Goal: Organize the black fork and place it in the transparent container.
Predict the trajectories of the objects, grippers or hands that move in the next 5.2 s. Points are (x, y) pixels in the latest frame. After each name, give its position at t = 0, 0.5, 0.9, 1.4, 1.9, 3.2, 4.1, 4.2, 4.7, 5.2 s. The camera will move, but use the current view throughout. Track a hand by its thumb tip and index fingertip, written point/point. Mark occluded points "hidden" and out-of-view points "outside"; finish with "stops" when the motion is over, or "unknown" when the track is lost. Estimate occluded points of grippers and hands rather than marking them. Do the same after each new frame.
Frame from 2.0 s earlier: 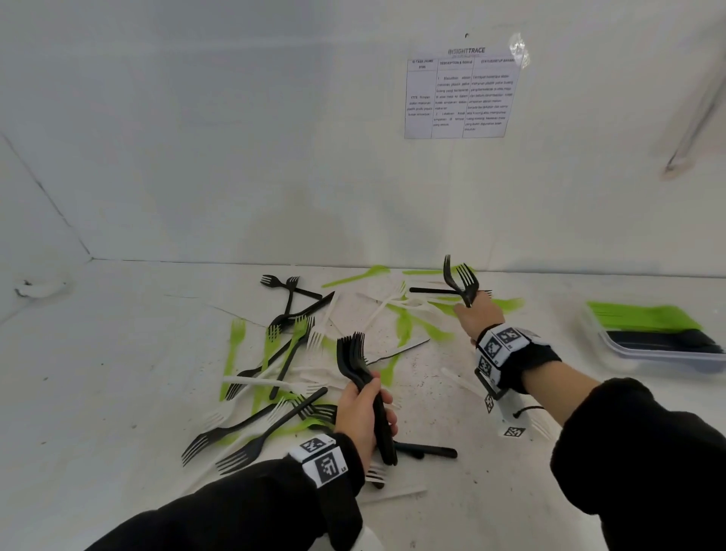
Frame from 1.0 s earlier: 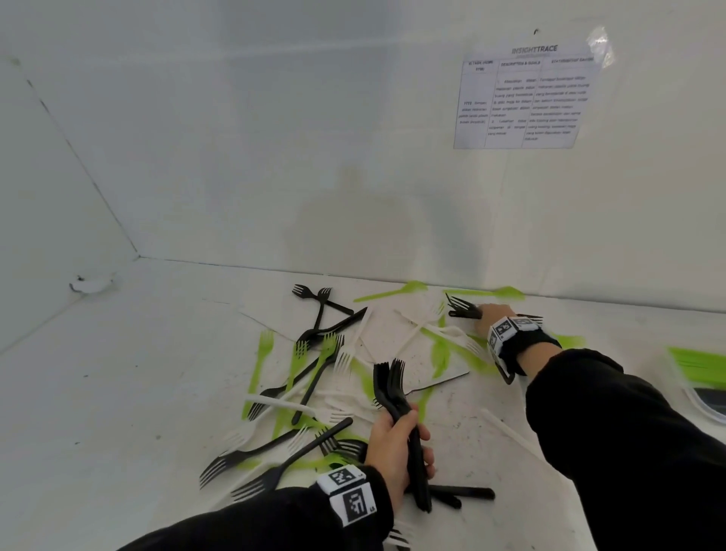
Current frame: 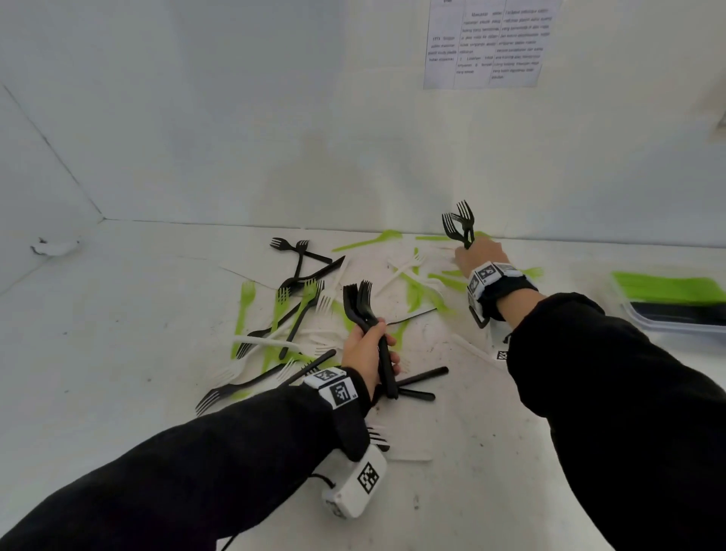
stack of black forks: (375, 339) (346, 341) (295, 346) (255, 334) (263, 330) (309, 335) (321, 347) (319, 346) (298, 339) (296, 340)
small bunch of black forks: (463, 229) (438, 214) (328, 246) (296, 267) (306, 233) (325, 301) (333, 321) (329, 320) (311, 323) (308, 323)
black plastic fork: (456, 233) (427, 215) (315, 250) (289, 268) (295, 235) (315, 306) hidden hidden hidden hidden
black plastic fork: (315, 275) (315, 275) (315, 275) (300, 281) (314, 240) (330, 302) hidden hidden hidden hidden
left hand: (384, 324)/(386, 327) (356, 324)/(356, 332) (303, 329)/(303, 335) (263, 321)/(265, 322) (269, 316)/(272, 317) (307, 319)/(321, 318) (323, 330)/(335, 324) (318, 328)/(329, 321) (297, 323)/(307, 317) (294, 326)/(306, 320)
right hand: (464, 252)/(473, 255) (424, 225)/(431, 233) (329, 260)/(338, 265) (310, 274)/(311, 273) (306, 247)/(310, 247) (315, 317)/(313, 319) (325, 334)/(315, 331) (318, 333)/(310, 330) (306, 323)/(311, 308) (305, 326)/(308, 311)

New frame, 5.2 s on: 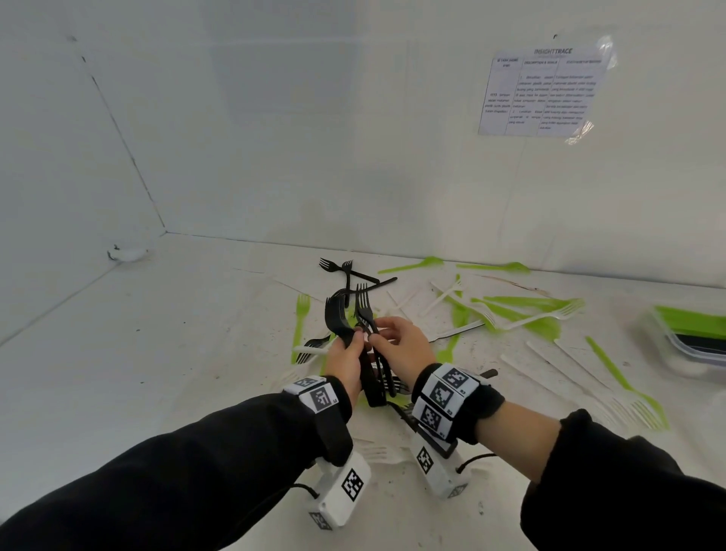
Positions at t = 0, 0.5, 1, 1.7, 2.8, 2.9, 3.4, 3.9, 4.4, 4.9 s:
stack of black forks: (358, 348) (363, 354) (357, 348) (351, 347) (333, 335) (333, 335) (333, 335) (332, 335) (348, 332) (384, 345)
small bunch of black forks: (372, 332) (365, 354) (359, 348) (353, 347) hidden hidden hidden hidden hidden hidden
black plastic fork: (370, 287) (370, 287) (370, 287) (370, 287) (348, 287) (340, 267) (338, 259) (333, 264) (381, 307) (414, 329)
black plastic fork: (347, 278) (347, 278) (347, 278) (347, 278) (347, 278) (347, 278) (327, 260) (322, 265) (363, 297) (404, 327)
black plastic fork: (348, 272) (348, 272) (348, 272) (348, 272) (348, 272) (348, 272) (348, 272) (313, 270) (348, 300) (395, 324)
left hand: (359, 334)/(366, 330) (357, 338)/(367, 336) (351, 335)/(362, 329) (347, 330)/(358, 330) (332, 316)/(342, 319) (332, 317)/(342, 319) (332, 316)/(343, 318) (331, 317)/(340, 320) (348, 313)/(353, 313) (390, 330)/(395, 327)
right hand: (371, 334)/(372, 321) (366, 341)/(364, 331) (358, 339)/(356, 328) (352, 339)/(351, 330) (353, 282)/(355, 285) (345, 266)/(352, 269) (340, 275)/(349, 276) (333, 282)/(341, 281) (362, 329)/(369, 327) (396, 348)/(403, 337)

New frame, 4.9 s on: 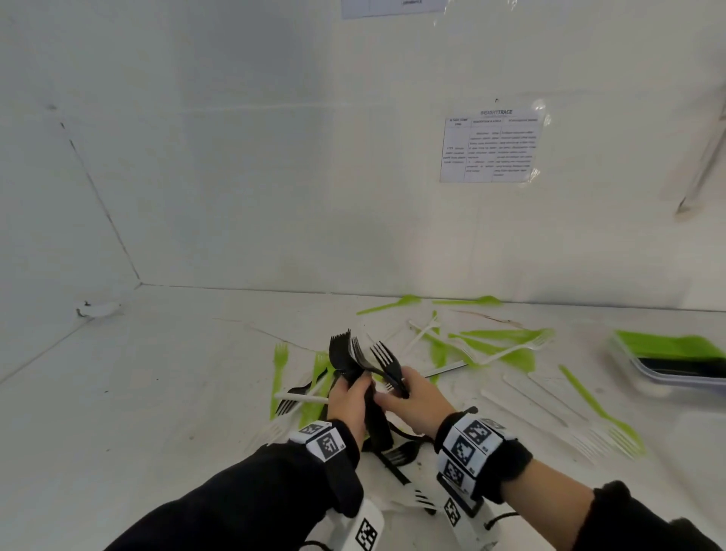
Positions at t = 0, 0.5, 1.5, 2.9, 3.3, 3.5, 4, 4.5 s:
stack of black forks: (364, 390) (383, 396) (374, 407) (344, 406) (343, 408) (343, 410) (340, 408) (314, 409)
black plastic fork: (381, 371) (400, 373) hidden hidden hidden hidden hidden hidden
black plastic fork: (372, 369) (397, 376) hidden hidden hidden hidden hidden hidden
left hand: (369, 374)/(374, 371) (384, 380)/(391, 372) (379, 389)/(385, 383) (350, 390)/(356, 383) (351, 393)/(356, 387) (353, 393)/(357, 385) (347, 391)/(351, 384) (316, 389)/(322, 388)
right hand: (375, 392)/(383, 380) (394, 384)/(391, 374) (391, 394)/(379, 392) (350, 395)/(347, 384) (354, 395)/(349, 383) (357, 396)/(352, 387) (350, 388)/(348, 368) (319, 393)/(309, 390)

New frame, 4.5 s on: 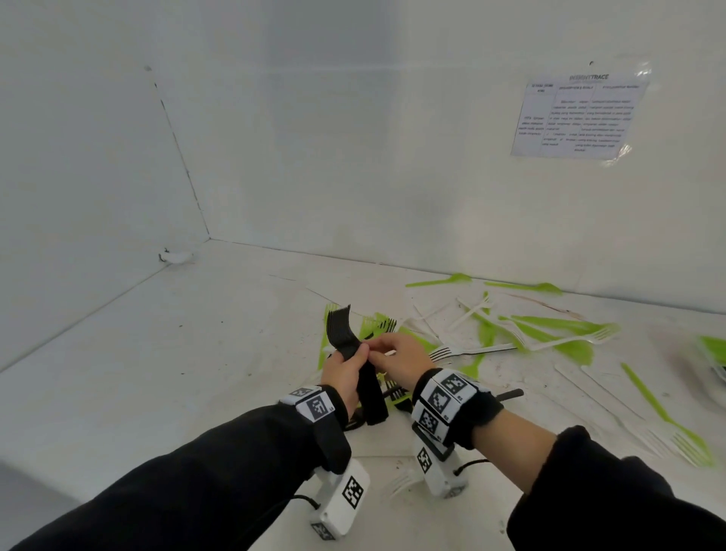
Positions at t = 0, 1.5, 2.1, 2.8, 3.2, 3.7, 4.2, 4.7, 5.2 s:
stack of black forks: (361, 365) (327, 366) (335, 368) (339, 377) (342, 377) (357, 372) (367, 352) (375, 352) (387, 364)
black plastic fork: hidden (347, 300) (349, 342) (363, 360) (369, 342) (417, 261) (408, 333) (409, 341) (404, 325)
black plastic fork: (392, 359) (392, 359) (392, 359) (392, 359) (369, 358) (403, 282) (396, 340) (400, 343) hidden
left hand: (364, 347)/(369, 348) (336, 347)/(338, 355) (344, 348)/(347, 353) (348, 356)/(350, 362) (351, 356)/(352, 361) (363, 354)/(366, 358) (374, 336)/(374, 340) (381, 336)/(381, 339) (397, 349)/(401, 347)
right hand: (367, 351)/(357, 347) (347, 305)/(352, 301) (355, 359)/(354, 356) (382, 368)/(367, 364) (375, 356)/(378, 348) (411, 266)/(421, 266) (396, 350)/(399, 355) (396, 352)/(397, 349) (402, 328)/(392, 329)

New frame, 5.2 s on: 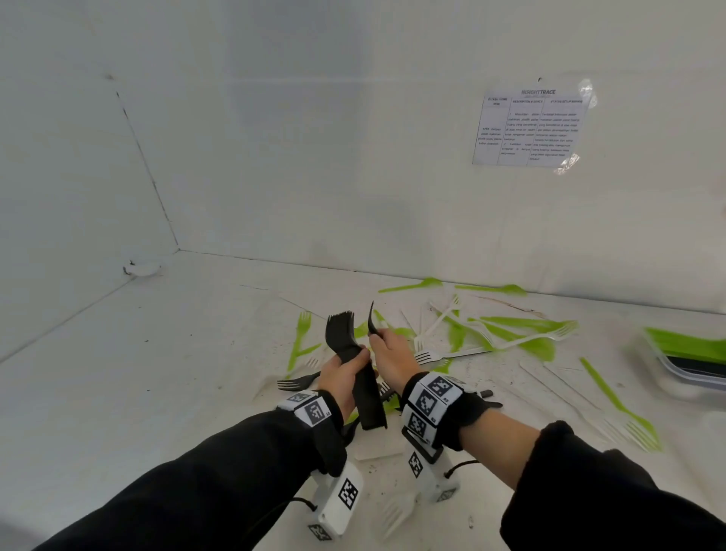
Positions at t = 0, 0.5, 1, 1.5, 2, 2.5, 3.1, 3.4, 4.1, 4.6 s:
stack of black forks: (358, 369) (321, 376) (328, 376) (344, 372) (339, 367) (360, 374) (370, 382) (377, 383) stops
black plastic fork: (304, 382) (304, 382) (328, 329) (369, 359) (377, 349) (420, 381) (460, 398) (495, 412) (476, 396) (458, 378)
black plastic fork: (357, 415) (357, 415) (357, 415) (373, 405) (377, 366) (402, 386) (414, 392) (424, 396) (423, 390) (420, 382)
black plastic fork: (446, 433) (446, 433) (446, 433) (446, 433) (446, 433) (446, 433) (446, 433) (443, 450) (431, 430) (419, 387)
left hand: (368, 354)/(372, 351) (328, 361)/(327, 362) (336, 358)/(336, 363) (351, 359)/(353, 364) (345, 354)/(344, 359) (367, 362)/(366, 365) (377, 369)/(375, 373) (383, 369)/(380, 373) stops
right hand: (372, 333)/(363, 334) (345, 350)/(330, 348) (351, 341)/(349, 331) (377, 375)/(372, 374) (383, 361)/(386, 358) (418, 386)/(425, 386) (411, 410)/(420, 403) (419, 436)/(417, 410) (418, 415)/(427, 402) (421, 388)/(424, 387)

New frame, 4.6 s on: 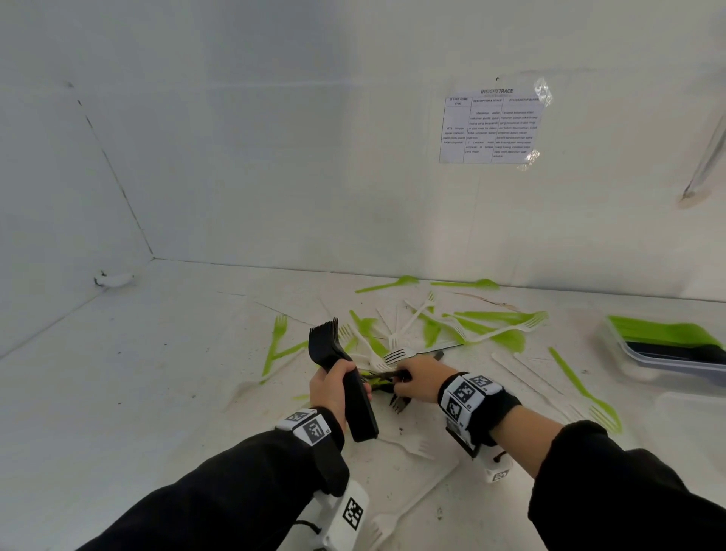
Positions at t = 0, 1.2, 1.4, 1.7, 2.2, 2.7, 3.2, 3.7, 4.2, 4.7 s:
stack of black forks: (347, 381) (369, 358) (373, 363) (372, 365) (372, 366) (371, 370) (374, 371) (364, 370) stops
black plastic fork: (392, 375) (385, 336) (386, 339) hidden hidden hidden hidden hidden hidden hidden
black plastic fork: (389, 379) (381, 337) (383, 340) hidden hidden hidden hidden hidden hidden hidden
black plastic fork: (391, 384) (389, 340) (391, 344) (397, 326) (392, 367) (409, 336) (380, 354) hidden hidden hidden
black plastic fork: hidden (420, 379) (420, 379) (420, 379) (420, 379) (420, 379) (418, 387) (416, 393) (409, 378) (419, 328)
black plastic fork: hidden hidden hidden (405, 384) (405, 384) (405, 384) (405, 384) (405, 384) (403, 381) (426, 325)
left hand: (354, 367)/(353, 370) (373, 345)/(376, 343) (382, 347)/(381, 345) (380, 350)/(378, 349) (378, 353)/(378, 349) (382, 359)/(377, 357) (382, 358)/(380, 352) (376, 359)/(370, 355) stops
right hand: (393, 386)/(397, 384) (386, 345)/(380, 342) (386, 348)/(384, 350) (395, 339)/(390, 338) (386, 363)/(372, 350) (402, 332)/(398, 310) (385, 347)/(378, 339) (428, 393)/(415, 386) (412, 392)/(411, 379) (425, 336)/(430, 342)

